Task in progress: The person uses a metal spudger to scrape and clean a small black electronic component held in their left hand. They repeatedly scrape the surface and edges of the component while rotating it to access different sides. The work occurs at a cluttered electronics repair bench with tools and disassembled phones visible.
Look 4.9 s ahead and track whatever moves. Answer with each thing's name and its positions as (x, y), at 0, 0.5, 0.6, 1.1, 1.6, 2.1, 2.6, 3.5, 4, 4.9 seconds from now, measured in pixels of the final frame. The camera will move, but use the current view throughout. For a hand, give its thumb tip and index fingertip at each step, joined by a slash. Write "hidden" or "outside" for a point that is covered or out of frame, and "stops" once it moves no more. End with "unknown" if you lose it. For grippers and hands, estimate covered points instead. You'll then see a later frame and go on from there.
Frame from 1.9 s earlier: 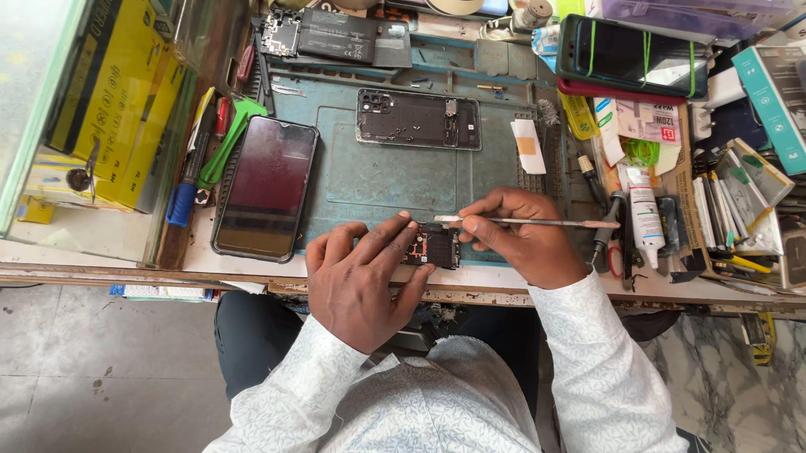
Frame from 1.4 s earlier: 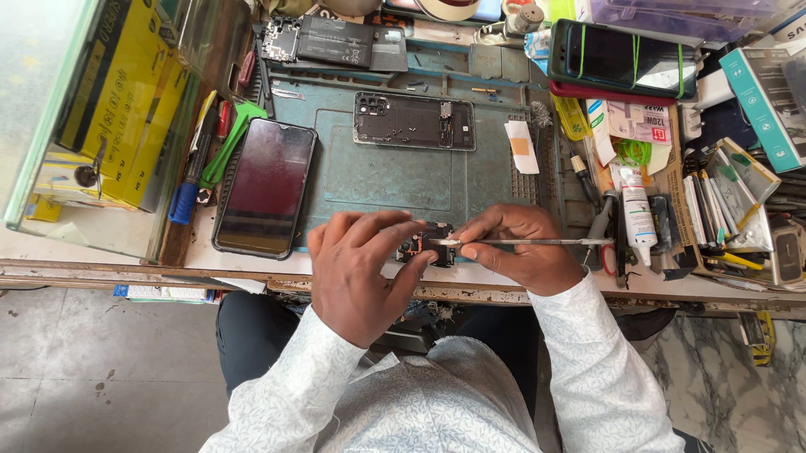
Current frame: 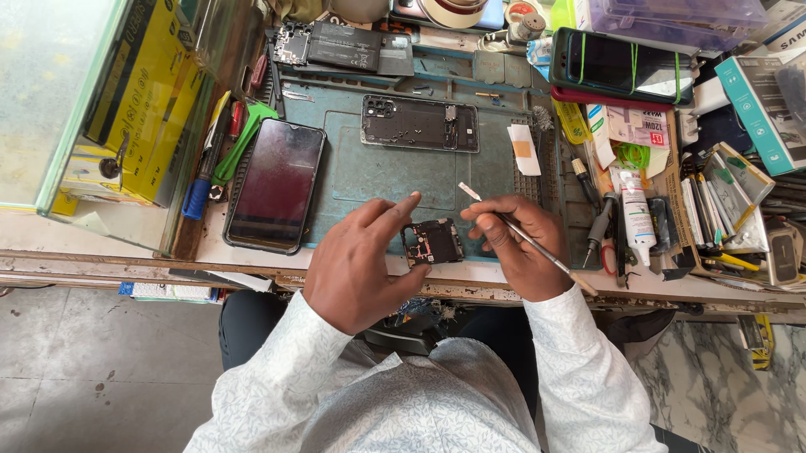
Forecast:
metal spudger: (526, 238) (517, 221) (510, 209) (521, 229) (506, 284) (510, 285) (508, 287) (515, 276) (504, 284) (504, 279)
left hand: (422, 272)/(412, 191) (463, 291)/(423, 213) (456, 291)/(425, 222) (419, 275)/(405, 230) (432, 276)/(399, 219) stops
right hand: (479, 222)/(474, 211) (459, 218)/(459, 192) (456, 212)/(455, 187) (472, 208)/(465, 191) (456, 263)/(460, 248) (463, 271)/(462, 263) (459, 273)/(460, 264) (461, 265)/(463, 258) (452, 270)/(455, 261) (455, 266)/(455, 256)

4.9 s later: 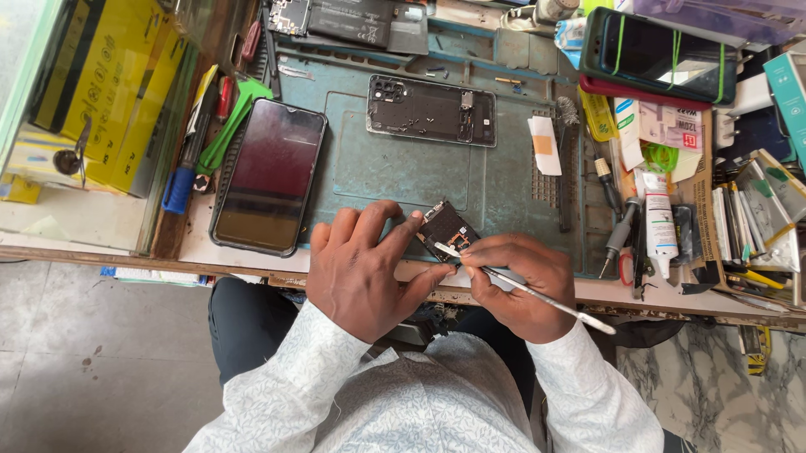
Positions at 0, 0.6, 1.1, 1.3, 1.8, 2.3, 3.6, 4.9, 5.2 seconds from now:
left hand: (448, 277)/(416, 215) (447, 276)/(416, 213) (445, 276)/(417, 215) (447, 277)/(416, 214) (443, 277)/(416, 214) (445, 275)/(416, 214) (445, 276)/(414, 214) (446, 276)/(415, 215) (433, 247)/(426, 228)
right hand: (471, 268)/(473, 258) (467, 269)/(471, 259) (463, 271)/(469, 262) (469, 268)/(474, 260) (462, 271)/(466, 262) (461, 270)/(465, 261) (462, 267)/(466, 257) (468, 261)/(468, 246) (467, 254)/(467, 241)

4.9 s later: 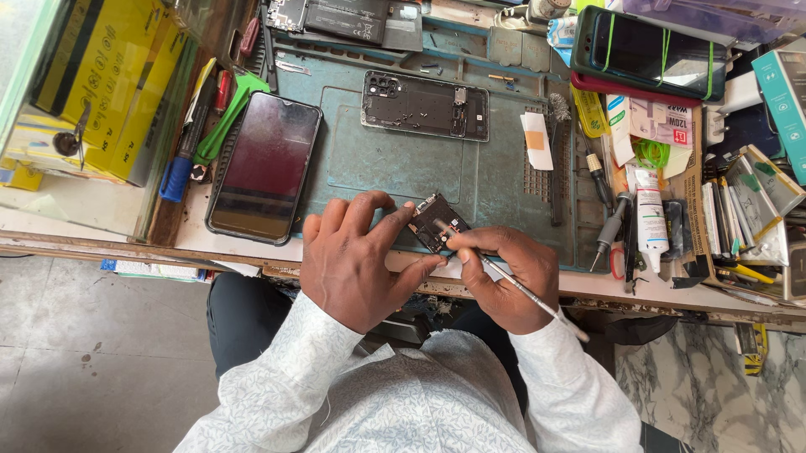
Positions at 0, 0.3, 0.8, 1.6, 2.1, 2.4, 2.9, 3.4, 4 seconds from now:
metal spudger: (511, 281) (508, 285) (506, 284) (529, 269) (509, 279) (521, 275) (510, 275) (509, 277) (517, 276)
left hand: (438, 268)/(407, 208) (424, 238)/(418, 220) (413, 228)/(413, 219) (422, 309)/(399, 292) (433, 278)/(409, 216) stops

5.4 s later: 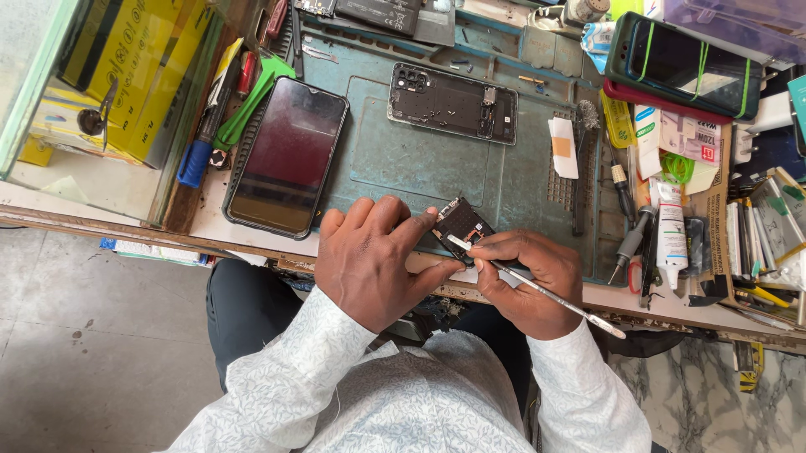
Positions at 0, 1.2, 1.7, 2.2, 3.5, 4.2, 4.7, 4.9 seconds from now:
metal spudger: (535, 287) (525, 285) (538, 281) (532, 284) (508, 293) (563, 271) (546, 289) (540, 293)
left hand: (454, 272)/(432, 216) (441, 248)/(441, 220) (442, 235)/(443, 229) (414, 240)/(426, 226) (426, 238)/(424, 223) (450, 331)/(414, 307) (461, 284)/(421, 213) (461, 281)/(424, 218)
right hand: (481, 261)/(480, 251) (485, 250)/(479, 240) (497, 245)/(495, 236) (489, 247)/(489, 234) (469, 252)/(466, 240) (521, 244)/(509, 213) (481, 267)/(484, 258) (475, 271)/(478, 259)

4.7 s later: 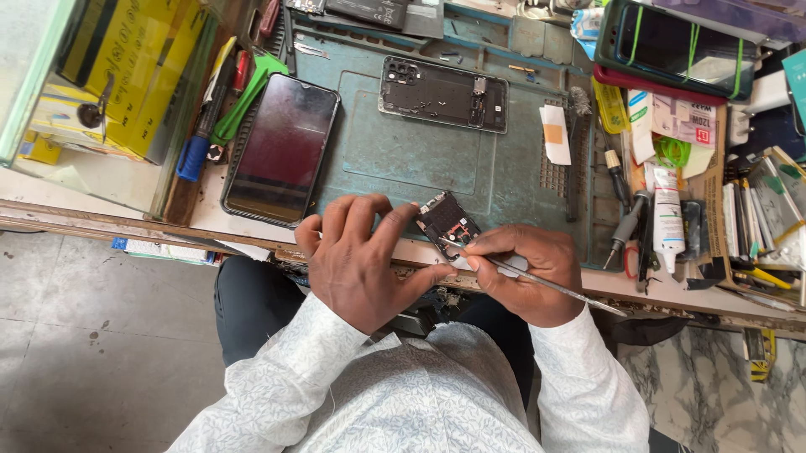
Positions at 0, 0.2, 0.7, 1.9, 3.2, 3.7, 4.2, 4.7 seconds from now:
metal spudger: (536, 279) (531, 284) (530, 284) (519, 281) (522, 288) (521, 287) (514, 289) (514, 287)

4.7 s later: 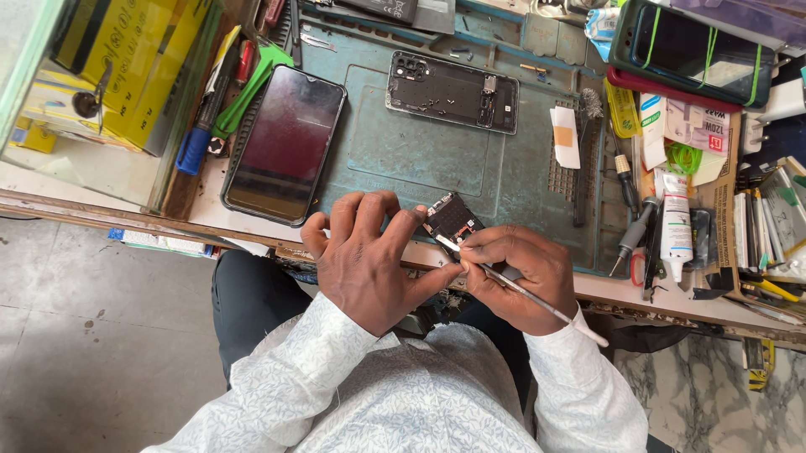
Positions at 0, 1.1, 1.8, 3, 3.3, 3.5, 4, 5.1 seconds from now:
metal spudger: (521, 291) (555, 268) (516, 287) (528, 286) (524, 288) (559, 284) (542, 283) (536, 284)
left hand: (460, 276)/(419, 218) (452, 338)/(417, 325) (444, 266)/(418, 206) (447, 267)/(420, 205) (438, 284)/(434, 271) (431, 293)/(428, 283) (449, 282)/(418, 205) (452, 272)/(419, 207)
right hand: (465, 265)/(473, 255) (513, 265)/(517, 256) (461, 264)/(468, 254) (470, 261)/(478, 256) (483, 294)/(484, 282) (502, 284)/(506, 277) (479, 259)/(488, 254) (475, 261)/(479, 253)

